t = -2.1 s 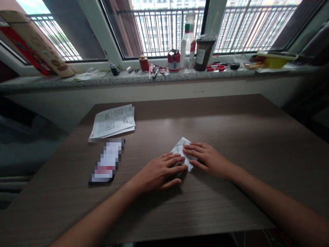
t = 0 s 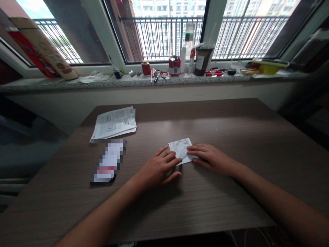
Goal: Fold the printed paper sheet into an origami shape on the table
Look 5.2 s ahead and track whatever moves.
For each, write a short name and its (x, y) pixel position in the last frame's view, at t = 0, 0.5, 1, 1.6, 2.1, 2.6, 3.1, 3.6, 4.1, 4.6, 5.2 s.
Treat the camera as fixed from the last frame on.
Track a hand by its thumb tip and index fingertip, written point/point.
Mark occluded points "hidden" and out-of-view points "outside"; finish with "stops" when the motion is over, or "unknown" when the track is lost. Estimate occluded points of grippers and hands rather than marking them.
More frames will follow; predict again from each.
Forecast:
left hand: (181, 174)/(184, 163) (175, 163)/(178, 155) (174, 163)/(177, 155) (174, 160)/(176, 156) (174, 160)/(176, 157) (169, 152)/(171, 153) (170, 152)/(171, 152) (170, 155)/(173, 151) (176, 163)/(179, 155) (178, 167)/(182, 158) (183, 177)/(193, 168)
right hand: (196, 162)/(186, 155) (195, 164)/(188, 156) (195, 163)/(190, 160) (195, 159)/(188, 152) (194, 158)/(189, 157) (198, 149)/(195, 150) (197, 146)/(195, 143) (193, 163)/(187, 154) (194, 166)/(187, 158) (195, 158)/(189, 157) (191, 149)/(192, 151)

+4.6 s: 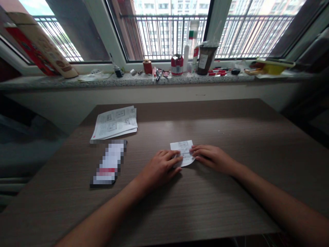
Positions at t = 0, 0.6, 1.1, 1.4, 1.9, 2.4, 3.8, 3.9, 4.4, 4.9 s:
left hand: (180, 169)/(185, 160) (186, 180)/(196, 170) (187, 182)/(194, 168) (187, 182)/(194, 169) (188, 183)/(194, 168) (187, 183)/(193, 169) (186, 182)/(195, 170) (186, 183)/(195, 172) (185, 188)/(195, 176) (184, 192)/(196, 173)
right hand: (198, 160)/(192, 158) (194, 151)/(195, 152) (194, 149)/(194, 151) (194, 148)/(197, 151) (193, 148)/(196, 150) stops

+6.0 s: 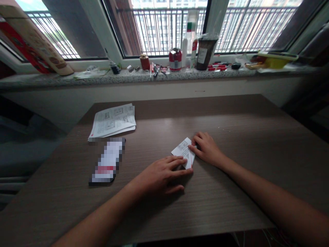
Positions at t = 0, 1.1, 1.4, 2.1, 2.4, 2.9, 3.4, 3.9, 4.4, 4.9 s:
left hand: (182, 189)/(193, 173) (184, 190)/(195, 170) (187, 192)/(195, 166) (187, 192)/(195, 166) (186, 192)/(195, 170) (183, 192)/(192, 176) (185, 191)/(195, 168) (187, 191)/(195, 165) stops
right hand: (190, 146)/(194, 146) (190, 145)/(193, 146) (190, 145)/(193, 146) (196, 164)/(188, 151) (196, 165)/(189, 151) (197, 164)/(189, 150) (197, 164)/(189, 150) (197, 165)/(189, 150) (199, 169)/(190, 151) (201, 168)/(191, 153)

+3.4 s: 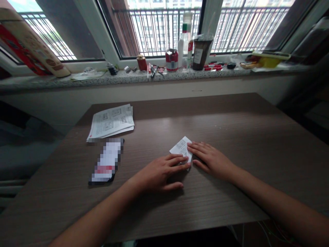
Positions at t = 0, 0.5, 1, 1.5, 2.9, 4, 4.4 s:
right hand: (194, 162)/(187, 149) (194, 162)/(187, 148) (196, 167)/(188, 150) (198, 165)/(189, 151) (200, 170)/(189, 159) (192, 158)/(183, 145) (190, 156)/(183, 141)

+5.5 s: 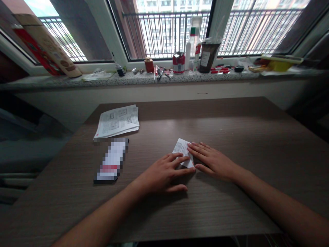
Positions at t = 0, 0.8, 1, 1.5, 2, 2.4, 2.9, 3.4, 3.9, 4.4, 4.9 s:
left hand: (187, 190)/(197, 170) (173, 163)/(179, 157) (174, 163)/(179, 158) (174, 161)/(177, 160) (175, 163)/(176, 158) (171, 165)/(175, 159) (173, 158)/(174, 158) (177, 153)/(176, 154) (180, 152)/(178, 153) (179, 163)/(182, 159) (180, 174)/(186, 162)
right hand: (196, 168)/(188, 150) (195, 170)/(186, 153) (194, 170)/(186, 155) (194, 167)/(186, 156) (193, 169)/(186, 157) (193, 168)/(186, 157) (193, 172)/(185, 161) (193, 173)/(184, 164) (194, 172)/(183, 163) (194, 172)/(184, 163) (193, 164)/(185, 155)

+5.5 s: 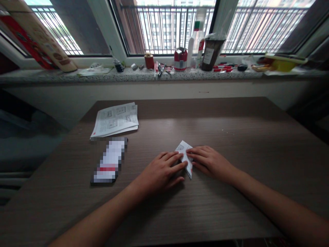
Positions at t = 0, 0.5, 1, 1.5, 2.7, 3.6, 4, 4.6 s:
left hand: (183, 179)/(189, 165) (181, 182)/(189, 165) (180, 187)/(190, 168) (180, 191)/(191, 171) (185, 199)/(194, 177) (180, 188)/(190, 172) (179, 183)/(187, 164) (181, 186)/(190, 168)
right hand: (194, 164)/(186, 158) (193, 164)/(184, 158) (193, 165)/(184, 158) (193, 165)/(184, 155) (193, 165)/(183, 155) (190, 174)/(182, 155) stops

